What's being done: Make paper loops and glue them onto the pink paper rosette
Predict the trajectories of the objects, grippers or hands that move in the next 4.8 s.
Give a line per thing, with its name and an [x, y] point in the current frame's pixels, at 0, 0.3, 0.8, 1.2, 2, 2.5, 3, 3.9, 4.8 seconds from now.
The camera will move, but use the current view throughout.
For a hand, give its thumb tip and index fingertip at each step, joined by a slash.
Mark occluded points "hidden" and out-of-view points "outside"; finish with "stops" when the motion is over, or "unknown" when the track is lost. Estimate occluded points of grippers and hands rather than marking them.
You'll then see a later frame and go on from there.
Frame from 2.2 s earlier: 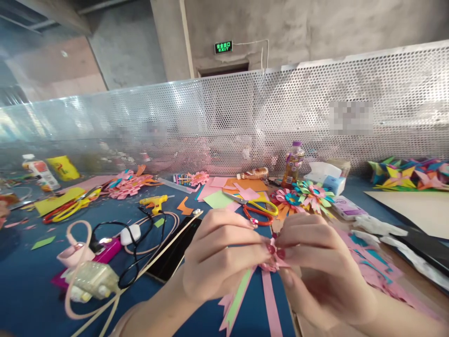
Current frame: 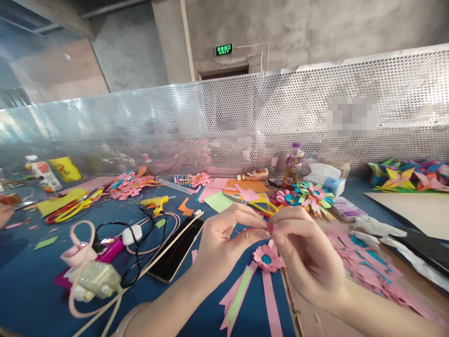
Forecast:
thin pink paper strip loop: [270, 228] [270, 224] [269, 225] [270, 224] [262, 218] [264, 229] [263, 222] [257, 207] [255, 210]
left hand: [269, 232]/[270, 234] [267, 230]/[270, 230] [268, 229]/[271, 231] [266, 228]/[270, 233] [256, 217]/[260, 221] [260, 218]/[262, 222] [257, 217]/[260, 220] [254, 210]/[254, 210] [256, 211]/[255, 210]
right hand: [277, 238]/[271, 234] [275, 236]/[272, 231] [276, 238]/[271, 232] [276, 238]/[271, 231] [270, 223]/[267, 218] [283, 208]/[279, 221] [277, 204]/[276, 207] [261, 212]/[260, 217] [259, 213]/[256, 219]

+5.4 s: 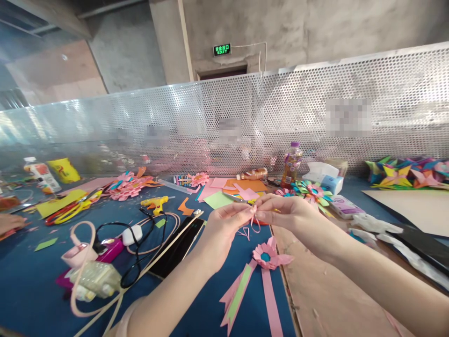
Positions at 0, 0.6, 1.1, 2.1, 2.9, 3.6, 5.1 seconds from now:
thin pink paper strip loop: [255, 219] [254, 208] [256, 213] [257, 215] [253, 205] [254, 206] [255, 212]
left hand: [254, 211]/[255, 210] [253, 210]/[254, 211] [256, 213]/[256, 216] [260, 216]/[262, 215] [246, 206]/[251, 208] [256, 213]/[262, 209] [262, 220]/[264, 219]
right hand: [257, 214]/[256, 220] [261, 204]/[258, 212] [259, 208]/[258, 215] [259, 211]/[257, 218] [265, 203]/[262, 209] [269, 226]/[255, 219] [259, 205]/[255, 207]

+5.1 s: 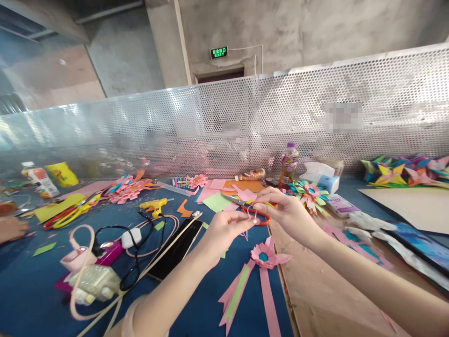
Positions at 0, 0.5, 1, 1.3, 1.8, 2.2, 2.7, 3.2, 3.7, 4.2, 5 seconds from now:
thin pink paper strip loop: [252, 213] [251, 213] [251, 212] [250, 209] [253, 213] [255, 214] [256, 217] [258, 220] [259, 221] [257, 221] [255, 215]
left hand: [258, 220]/[261, 219] [257, 220]/[259, 221] [257, 219]/[259, 221] [255, 218]/[259, 219] [259, 222]/[262, 223] [260, 223]/[263, 223] [262, 229]/[266, 229] [263, 233]/[267, 234] [263, 231]/[265, 230] [262, 230]/[265, 231] [259, 225]/[262, 226]
right hand: [255, 206]/[252, 208] [255, 205]/[254, 211] [260, 198]/[252, 203] [258, 202]/[252, 209] [258, 205]/[251, 210] [262, 202]/[250, 203] [260, 220]/[253, 214] [262, 220]/[256, 216] [259, 214]/[258, 215] [256, 212]/[259, 217] [261, 203]/[255, 207]

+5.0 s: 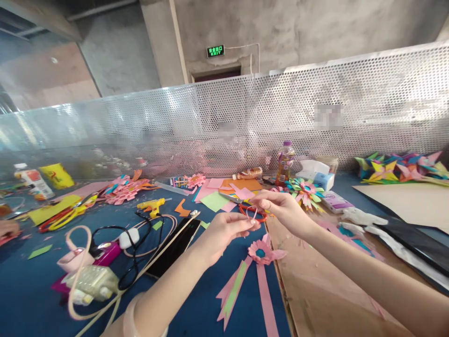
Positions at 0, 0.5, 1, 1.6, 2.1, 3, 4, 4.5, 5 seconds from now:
left hand: [255, 222]/[258, 223] [256, 224]/[259, 225] [255, 220]/[257, 220] [255, 221]/[258, 220] [257, 222]/[259, 222] [259, 226]/[260, 224] [254, 218]/[257, 218] [248, 212]/[253, 217] [246, 218]/[248, 222]
right hand: [257, 201]/[251, 205] [252, 206]/[255, 214] [250, 210]/[244, 211] [246, 216]/[243, 215] [248, 214]/[243, 218] [250, 211]/[242, 217] [251, 204]/[251, 213] [252, 202]/[251, 209] [247, 209]/[248, 216]

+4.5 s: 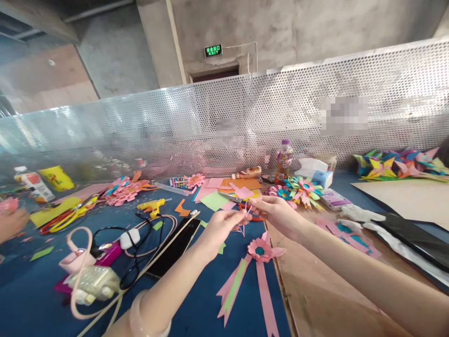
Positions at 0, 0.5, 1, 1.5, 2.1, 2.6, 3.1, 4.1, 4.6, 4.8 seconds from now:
thin pink paper strip loop: [248, 208] [244, 209] [247, 221] [250, 228] stops
left hand: [247, 211]/[252, 216] [245, 217]/[247, 221] [241, 230]/[242, 227] [235, 230]/[236, 233] [234, 229]/[235, 231] [227, 219]/[234, 222] [234, 230]/[235, 232] [267, 245]/[280, 242] [265, 235]/[271, 228] [271, 238]/[273, 234]
right hand: [251, 200]/[250, 208] [246, 208]/[247, 215] [248, 218]/[254, 222] [251, 226]/[258, 232] [261, 205]/[264, 215] [260, 206]/[262, 214] [262, 205]/[262, 214] [278, 245]/[282, 262] [278, 251]/[285, 269] [278, 254]/[282, 272]

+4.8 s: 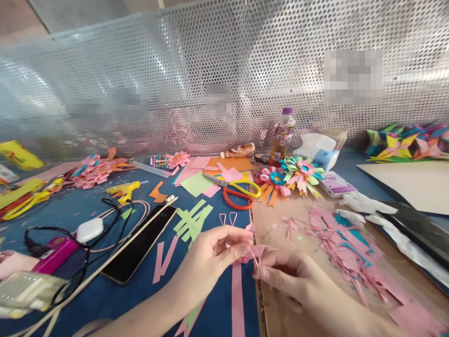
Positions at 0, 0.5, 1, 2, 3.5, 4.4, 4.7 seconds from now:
thin pink paper strip: [253, 256] [253, 265] [253, 265] [258, 258] [263, 256] stops
left hand: [249, 247]/[253, 239] [252, 252]/[256, 250] [253, 247]/[249, 251] [255, 254]/[253, 265] [255, 259]/[250, 269] [258, 262]/[252, 275] [258, 262]/[252, 275]
right hand: [255, 267]/[259, 286] [252, 272]/[258, 291] [252, 276]/[259, 296] [257, 263]/[256, 281] [281, 248]/[270, 246] [278, 249]/[270, 250] [276, 249]/[270, 252]

